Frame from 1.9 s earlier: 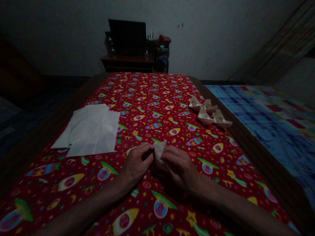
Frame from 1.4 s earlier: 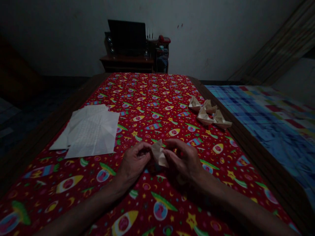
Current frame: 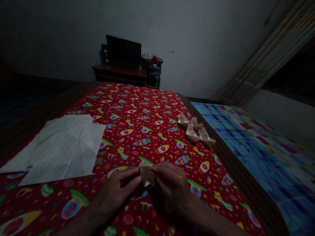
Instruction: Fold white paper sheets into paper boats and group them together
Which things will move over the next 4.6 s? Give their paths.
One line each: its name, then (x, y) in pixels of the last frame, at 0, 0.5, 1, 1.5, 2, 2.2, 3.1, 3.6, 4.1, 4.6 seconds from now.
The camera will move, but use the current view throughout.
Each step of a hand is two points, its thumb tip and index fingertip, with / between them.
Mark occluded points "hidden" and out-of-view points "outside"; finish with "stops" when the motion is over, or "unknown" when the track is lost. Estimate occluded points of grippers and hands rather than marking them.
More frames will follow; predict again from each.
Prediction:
white paper boat: (146, 175) (145, 169) (157, 160) (200, 128) (195, 128) (195, 129) (195, 128) (194, 129) stops
left hand: (143, 178)/(150, 170) (148, 173)/(146, 171) (153, 161)/(153, 155) (149, 163)/(148, 158) (149, 164)/(149, 161) (149, 164)/(149, 161) (149, 165)/(150, 163) (187, 140)/(191, 136) (190, 138)/(192, 138) (189, 138)/(193, 139)
right hand: (153, 177)/(150, 177) (154, 176)/(149, 181) (162, 162)/(158, 165) (202, 125)/(201, 128) (200, 127)/(199, 130) (200, 129)/(198, 131) (199, 128)/(197, 130) (198, 129)/(196, 130) (194, 131)/(194, 130) (194, 131)/(195, 133)

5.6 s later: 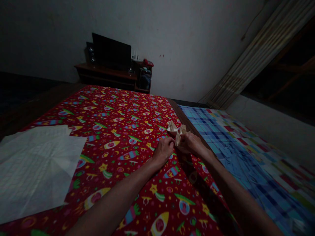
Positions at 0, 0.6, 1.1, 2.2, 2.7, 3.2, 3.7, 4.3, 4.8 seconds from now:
left hand: (172, 143)/(176, 143) (173, 146)/(179, 145) (177, 150)/(179, 150) (179, 150)/(184, 141) (176, 148)/(182, 143) (174, 147)/(179, 141) (172, 147)/(177, 143) (159, 151)/(165, 142) (155, 155)/(161, 148)
right hand: (182, 143)/(182, 142) (186, 140)/(186, 141) (185, 138)/(186, 140) (188, 140)/(189, 143) (188, 143)/(188, 142) (184, 142)/(185, 144) (178, 143)/(180, 142) (177, 142)/(177, 141) (179, 142)/(180, 142)

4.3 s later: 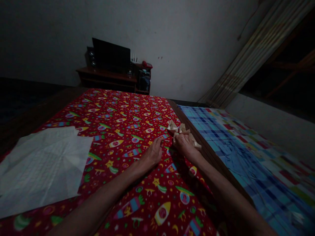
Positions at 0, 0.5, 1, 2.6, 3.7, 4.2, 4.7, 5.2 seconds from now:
white paper sheet: (45, 169) (45, 169) (45, 169) hidden (137, 182) (138, 168) (137, 167) (137, 166)
left hand: (160, 149)/(166, 140) (156, 152)/(163, 146) (155, 152)/(163, 147) unknown
right hand: (177, 140)/(177, 139) (179, 140)/(180, 140) (185, 136)/(185, 137) (145, 191)/(148, 196) (153, 209)/(139, 194) (153, 173)/(152, 180) (151, 167)/(154, 171) (150, 163)/(154, 167)

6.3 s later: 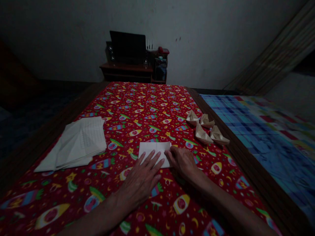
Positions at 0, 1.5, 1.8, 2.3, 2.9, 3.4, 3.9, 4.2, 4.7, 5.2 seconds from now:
white paper sheet: (155, 153) (157, 153) (154, 159) (159, 170) (158, 161) (157, 161) (156, 159) (156, 159) (157, 158) (158, 161)
left hand: (159, 175)/(166, 161) (141, 169)/(149, 156) (138, 166)/(152, 156) (151, 183)/(153, 183) (150, 160)/(148, 157) (150, 162)/(152, 154) (160, 182)/(167, 166) (161, 182)/(167, 167) (160, 184)/(165, 172) (151, 184)/(159, 169)
right hand: (168, 151)/(171, 157) (155, 170)/(149, 162) (161, 169)/(154, 166) (173, 187)/(166, 184) (167, 162)/(169, 168) (166, 159)/(169, 164) (166, 158)/(171, 164) (165, 158)/(170, 164) (164, 178)/(158, 162) (168, 193)/(164, 168)

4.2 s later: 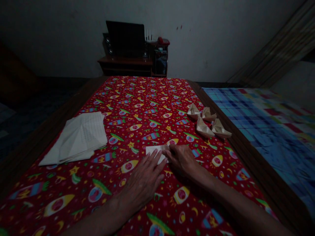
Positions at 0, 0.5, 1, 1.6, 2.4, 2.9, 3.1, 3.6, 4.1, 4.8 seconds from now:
white paper sheet: (157, 153) (158, 151) (159, 154) (159, 155) (160, 153) (159, 153) (159, 155) (159, 153) (159, 155) (162, 149)
left hand: (162, 174)/(168, 160) (161, 176)/(166, 164) (152, 176)/(160, 162) (151, 165)/(154, 164) (155, 160)/(159, 141) (152, 153)/(158, 147) (152, 152)/(158, 146) (152, 149)/(158, 143) (152, 149)/(158, 144) (154, 148)/(156, 151)
right hand: (166, 151)/(171, 157) (165, 171)/(159, 155) (169, 185)/(165, 161) (172, 159)/(173, 150) (168, 159)/(169, 146) (166, 154)/(167, 149) (166, 154)/(169, 154) (171, 152)/(169, 142) (172, 152)/(170, 150) (170, 158)/(166, 154)

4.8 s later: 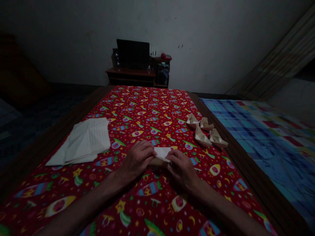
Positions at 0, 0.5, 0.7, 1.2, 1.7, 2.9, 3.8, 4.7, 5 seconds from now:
white paper sheet: (162, 155) (158, 159) (159, 157) (160, 156) (160, 156) (159, 158) (161, 163) (158, 163) (157, 163)
left hand: (155, 154)/(156, 157) (148, 174)/(151, 174) (153, 176)/(153, 177) (153, 166)/(149, 170) (153, 167)/(154, 164) (145, 181)/(157, 173) (150, 176)/(160, 168) (153, 173)/(160, 165) (153, 175)/(160, 166)
right hand: (169, 164)/(165, 161) (165, 173)/(161, 173) (167, 176)/(165, 176) (166, 168)/(168, 172) (165, 167)/(168, 169) (173, 158)/(171, 151) (176, 184)/(166, 175) (164, 170)/(165, 173) (162, 168)/(166, 169)

